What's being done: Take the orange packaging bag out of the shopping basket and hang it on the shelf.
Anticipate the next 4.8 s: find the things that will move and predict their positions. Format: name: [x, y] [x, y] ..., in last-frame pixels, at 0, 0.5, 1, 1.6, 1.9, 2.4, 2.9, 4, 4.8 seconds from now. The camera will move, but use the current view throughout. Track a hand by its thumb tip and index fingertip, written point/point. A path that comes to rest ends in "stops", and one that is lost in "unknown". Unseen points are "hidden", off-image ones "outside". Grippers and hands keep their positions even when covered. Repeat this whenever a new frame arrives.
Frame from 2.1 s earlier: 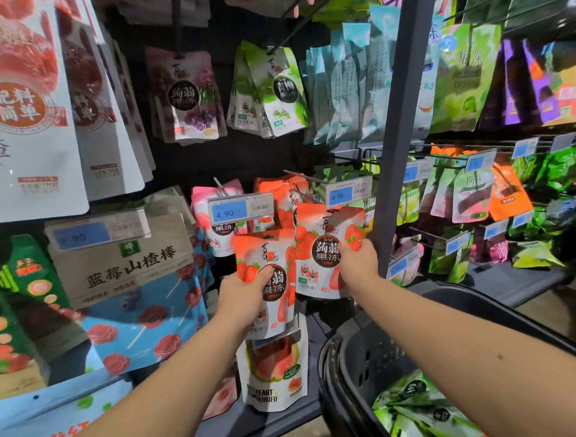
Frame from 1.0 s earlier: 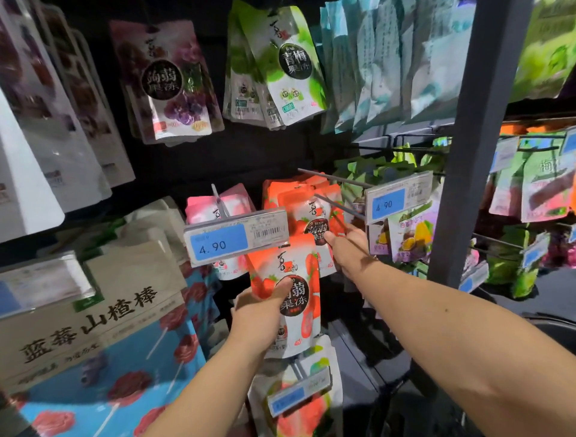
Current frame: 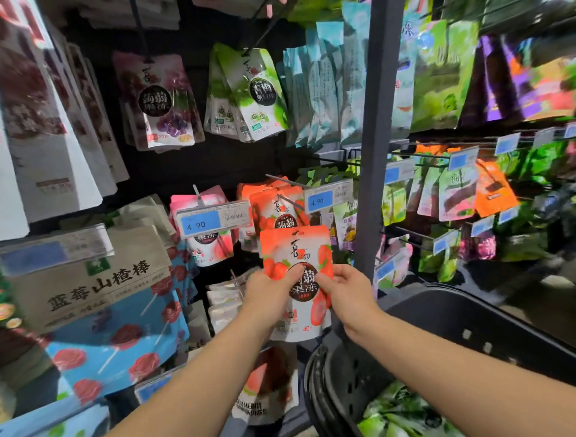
orange strawberry jelly pouch: [300, 282] [319, 267] [315, 262] [295, 239] [287, 231] [285, 229] [290, 231] stops
left hand: [305, 264]/[294, 263] [293, 265]/[296, 268] [294, 264]/[295, 262] [278, 249]/[277, 252] [271, 240]/[271, 241] [265, 241]/[265, 238] [291, 280]/[296, 271] outside outside
right hand: [319, 274]/[321, 272] [338, 260]/[340, 259] [332, 257]/[335, 257] [304, 244]/[313, 238] [297, 236]/[309, 231] [290, 233]/[303, 233] [318, 262]/[321, 256] outside outside

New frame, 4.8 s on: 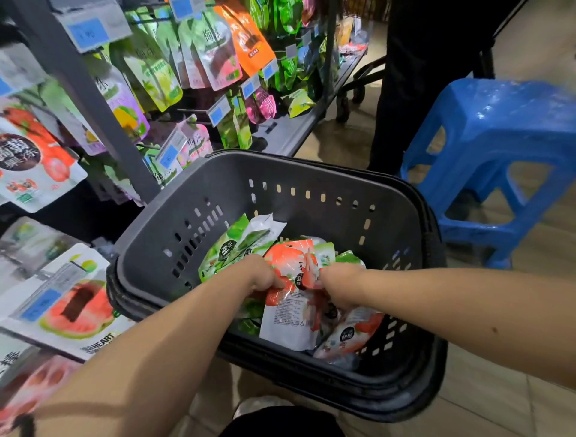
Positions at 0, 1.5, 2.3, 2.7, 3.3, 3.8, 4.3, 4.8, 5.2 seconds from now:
orange strawberry jelly pouch: hidden [295, 301] [295, 301] [295, 301] [291, 279] [288, 268] [243, 201] outside outside
orange strawberry jelly pouch: [317, 268] [332, 219] [276, 222] [254, 227] [220, 225] [195, 220] [142, 213] outside outside
orange strawberry jelly pouch: [291, 296] [288, 241] [222, 235] hidden hidden hidden hidden hidden hidden
left hand: [290, 285]/[273, 286] [305, 236]/[291, 230] [239, 209]/[259, 217] [255, 232]/[243, 222] [220, 226]/[204, 219] [196, 221]/[179, 217] [138, 212]/[118, 217] outside outside
right hand: [341, 294]/[332, 287] [325, 203]/[312, 205] [297, 195]/[292, 200] [284, 207]/[282, 212] [294, 284]/[305, 286] [285, 280]/[303, 271] [252, 195]/[271, 192] [103, 197]/[127, 194] [56, 188]/[65, 187]

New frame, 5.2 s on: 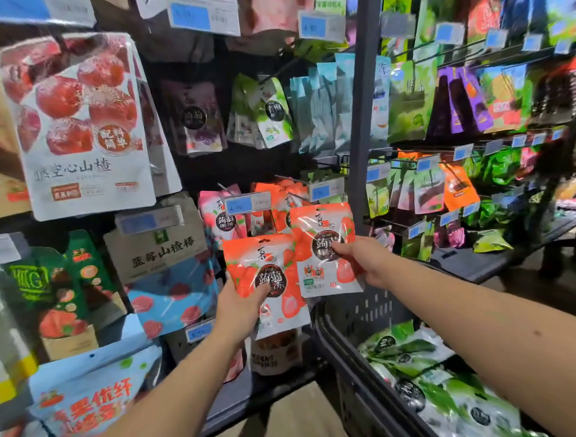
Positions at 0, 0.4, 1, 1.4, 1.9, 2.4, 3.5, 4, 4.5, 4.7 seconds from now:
orange strawberry jelly pouch: [326, 248] [318, 231] [312, 227] [302, 219] [290, 204] [290, 196] stops
orange strawberry jelly pouch: [268, 284] [277, 253] [275, 246] [266, 242] [267, 228] [272, 228] [311, 219] [324, 214] [313, 220] [308, 218]
orange strawberry jelly pouch: hidden hidden hidden hidden hidden hidden [274, 249] [278, 266] [269, 269] [268, 266]
left hand: [266, 282]/[256, 277] [272, 272]/[266, 266] [266, 266]/[258, 261] [258, 267]/[251, 260] [262, 257]/[255, 249] [264, 257]/[258, 248] [292, 244]/[291, 247] [271, 256]/[276, 259] [261, 261]/[265, 267] [261, 260]/[265, 265]
right hand: [331, 246]/[331, 247] [327, 238]/[326, 238] [321, 239]/[320, 238] [309, 231]/[315, 229] [301, 222]/[308, 223] [288, 243]/[302, 230] [324, 255]/[325, 256] [337, 241]/[341, 238] [330, 246]/[332, 243] [324, 244]/[322, 239]

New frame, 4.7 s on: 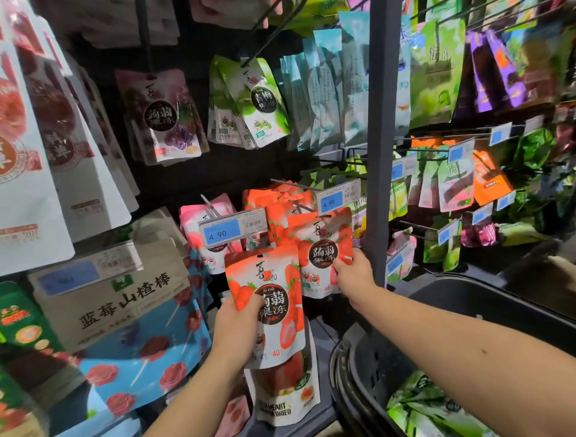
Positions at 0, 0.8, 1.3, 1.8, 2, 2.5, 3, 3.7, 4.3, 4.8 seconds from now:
orange strawberry jelly pouch: [322, 253] [294, 228] [291, 221] [291, 221] [291, 221] [291, 221] hidden hidden hidden hidden
orange strawberry jelly pouch: [269, 305] [277, 292] [304, 283] [327, 265] [326, 259] [324, 257] [308, 241] [300, 240] [302, 239] [307, 241]
left hand: [259, 298]/[265, 304] [267, 285]/[273, 284] [294, 277]/[298, 275] [306, 273]/[308, 270] [307, 264]/[309, 260] [306, 267]/[304, 270] [288, 250]/[285, 251] [284, 242]/[255, 232] [289, 245]/[280, 245] [296, 267]/[273, 257]
right hand: [339, 263]/[335, 257] [308, 247]/[319, 245] [337, 264]/[334, 267] [344, 266]/[344, 265] [342, 260]/[341, 260] [321, 269]/[335, 257] [313, 251]/[326, 236] [305, 249]/[316, 245] [306, 248]/[316, 251] [316, 263]/[334, 254]

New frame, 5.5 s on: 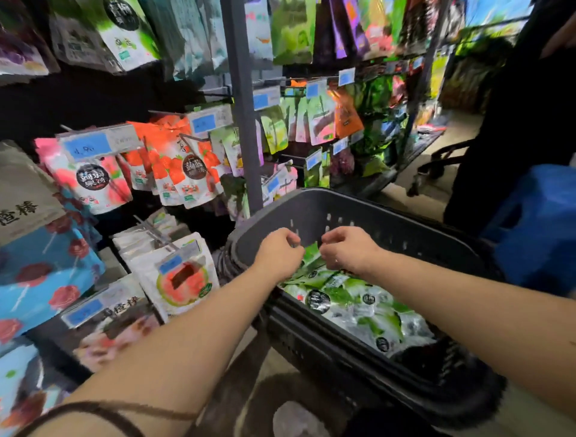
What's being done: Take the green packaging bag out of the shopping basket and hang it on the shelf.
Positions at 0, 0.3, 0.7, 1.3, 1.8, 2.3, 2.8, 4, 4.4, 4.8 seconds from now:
orange strawberry jelly pouch: hidden hidden [404, 355] [386, 299] [355, 240] [326, 227] [328, 231] [316, 220] [308, 190] [191, 223]
green plum jelly pouch: hidden hidden hidden hidden [376, 332] [376, 332] [375, 343] [364, 224] [332, 211] [242, 238]
left hand: [303, 251]/[301, 247] [334, 283]/[332, 288] [377, 318]/[370, 317] [363, 258]/[361, 274] [354, 244]/[353, 251] [330, 234]/[331, 232] [328, 239]/[329, 237] [316, 221]/[317, 224] [325, 224]/[309, 209] [219, 230]/[218, 249]
right hand: [323, 255]/[324, 247] [367, 286]/[370, 280] [435, 349]/[407, 342] [405, 270]/[411, 281] [379, 221]/[373, 228] [376, 318]/[386, 320] [394, 340]/[387, 315] [377, 211]/[364, 199] [349, 199]/[343, 190] [274, 177]/[270, 197]

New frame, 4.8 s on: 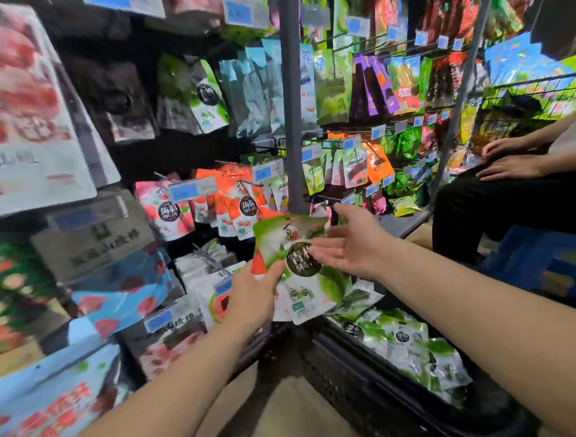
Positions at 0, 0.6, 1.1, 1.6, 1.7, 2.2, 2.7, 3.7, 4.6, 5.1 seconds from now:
orange strawberry jelly pouch: [261, 252] [192, 215] [262, 232] [264, 225] [264, 225] [255, 223] [242, 214] [253, 224] stops
green plum jelly pouch: [301, 266] [225, 226] [303, 202] [301, 208] [301, 210] [296, 213] [284, 218] [264, 149] [245, 80] [243, 76]
left hand: [278, 260]/[277, 274] [215, 224]/[208, 239] [258, 221]/[257, 226] [262, 215]/[263, 217] [262, 215]/[264, 216] [257, 209]/[249, 215] [239, 206]/[235, 215] [254, 170]/[248, 164] [236, 98]/[235, 91] [236, 97]/[234, 92]
right hand: [323, 220]/[318, 235] [239, 222]/[266, 223] [309, 208]/[315, 209] [305, 217]/[309, 213] [306, 219]/[309, 216] [300, 222]/[302, 220] [290, 227]/[292, 226] [273, 166]/[271, 168] [259, 97]/[266, 89] [259, 96]/[259, 89]

